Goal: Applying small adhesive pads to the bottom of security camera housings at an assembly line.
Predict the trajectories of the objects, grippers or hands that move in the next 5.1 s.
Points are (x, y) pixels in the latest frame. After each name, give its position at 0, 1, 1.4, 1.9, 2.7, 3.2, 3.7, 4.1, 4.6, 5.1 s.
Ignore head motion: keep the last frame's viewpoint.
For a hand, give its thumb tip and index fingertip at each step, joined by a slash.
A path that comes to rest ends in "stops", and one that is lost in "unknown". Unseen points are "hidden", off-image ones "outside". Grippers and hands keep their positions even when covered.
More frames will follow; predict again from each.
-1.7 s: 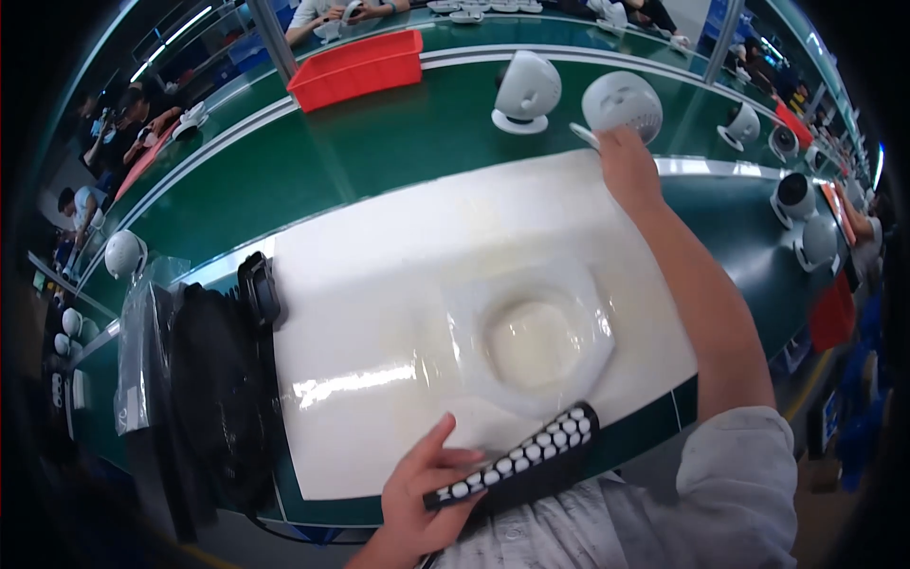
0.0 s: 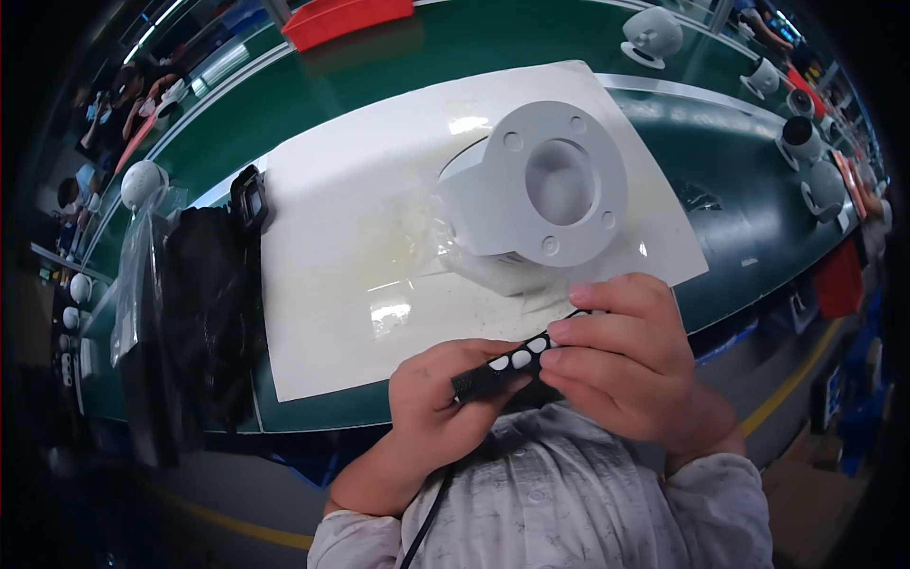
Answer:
white security camera housing: (529, 196) (529, 196) (529, 196) (531, 207) (494, 213) (518, 205) (521, 208) (507, 214) (489, 213) (466, 221)
black adhesive pad sheet: (515, 370) (545, 370) (573, 336) (572, 341) (557, 350) (550, 342) (537, 351) (538, 349) (530, 349) (513, 351)
small round black adhesive pad: hidden hidden (605, 141) (588, 144) (570, 143) (560, 142) stops
small round black adhesive pad: hidden hidden (622, 92) (567, 108) (518, 172) (489, 167) stops
small round black adhesive pad: hidden hidden (672, 13) (629, 92) (518, 137) (552, 270) (527, 272) stops
small round black adhesive pad: hidden hidden hidden hidden hidden hidden hidden hidden (609, 239) (566, 248)
left hand: (516, 378)/(507, 354) (523, 388)/(531, 353) (531, 360)/(517, 341) (531, 368)/(514, 353) (516, 369)/(504, 350) (525, 361)/(505, 344) (530, 372)/(487, 356) (519, 375)/(476, 358) (506, 370)/(472, 355) (487, 364)/(451, 346)
right hand: (567, 372)/(558, 359) (531, 385)/(543, 299) (629, 145)/(676, 19) (612, 178)/(602, 75) (571, 239)/(537, 174) (572, 280)/(575, 267) (561, 348)/(565, 322) (586, 324)/(597, 321) (607, 243)/(623, 238) (588, 269)/(588, 248)

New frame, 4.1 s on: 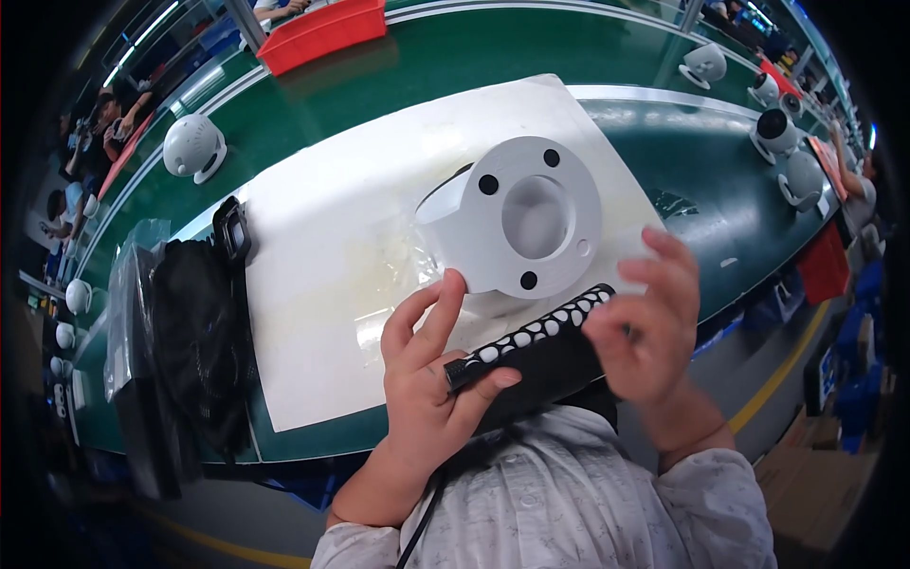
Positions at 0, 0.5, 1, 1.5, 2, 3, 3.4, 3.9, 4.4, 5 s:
white security camera housing: (509, 223) (498, 223) (482, 231) (479, 196) (496, 42) (584, 44) stops
white security camera housing: (192, 147) (192, 147) (192, 147) (192, 147) (192, 147) (192, 147) (142, 175) (184, 129) (425, 176) (444, 234)
black adhesive pad sheet: (537, 356) (529, 356) (513, 360) (427, 392) (340, 379) (331, 383) (334, 384) (336, 392) (344, 395) (433, 382)
small round black adhesive pad: (552, 158) (552, 158) (552, 158) (457, 138) hidden hidden hidden hidden hidden hidden
small round black adhesive pad: (488, 185) (488, 185) (488, 185) (412, 207) hidden hidden hidden hidden hidden hidden
small round black adhesive pad: (528, 280) (528, 280) (528, 280) (496, 258) hidden hidden hidden hidden hidden hidden
small round black adhesive pad: hidden (597, 244) (557, 256) hidden hidden hidden hidden hidden hidden hidden
left hand: (521, 381)/(478, 371) (508, 379)/(473, 368) (489, 375)/(451, 362) (397, 420)/(365, 355) (311, 391)/(299, 375) (315, 400)/(306, 366) (317, 393)/(309, 361) (317, 392)/(310, 361) (324, 411)/(306, 393) (410, 401)/(386, 384)
right hand: (582, 325)/(593, 320) (595, 248)/(609, 241) (579, 274)/(577, 255) (534, 186)/(521, 170) (482, 83)/(489, 84) (294, 157)/(301, 134) (277, 148)/(291, 117) (320, 115)/(321, 100) (426, 106)/(428, 113) (500, 190)/(491, 174)

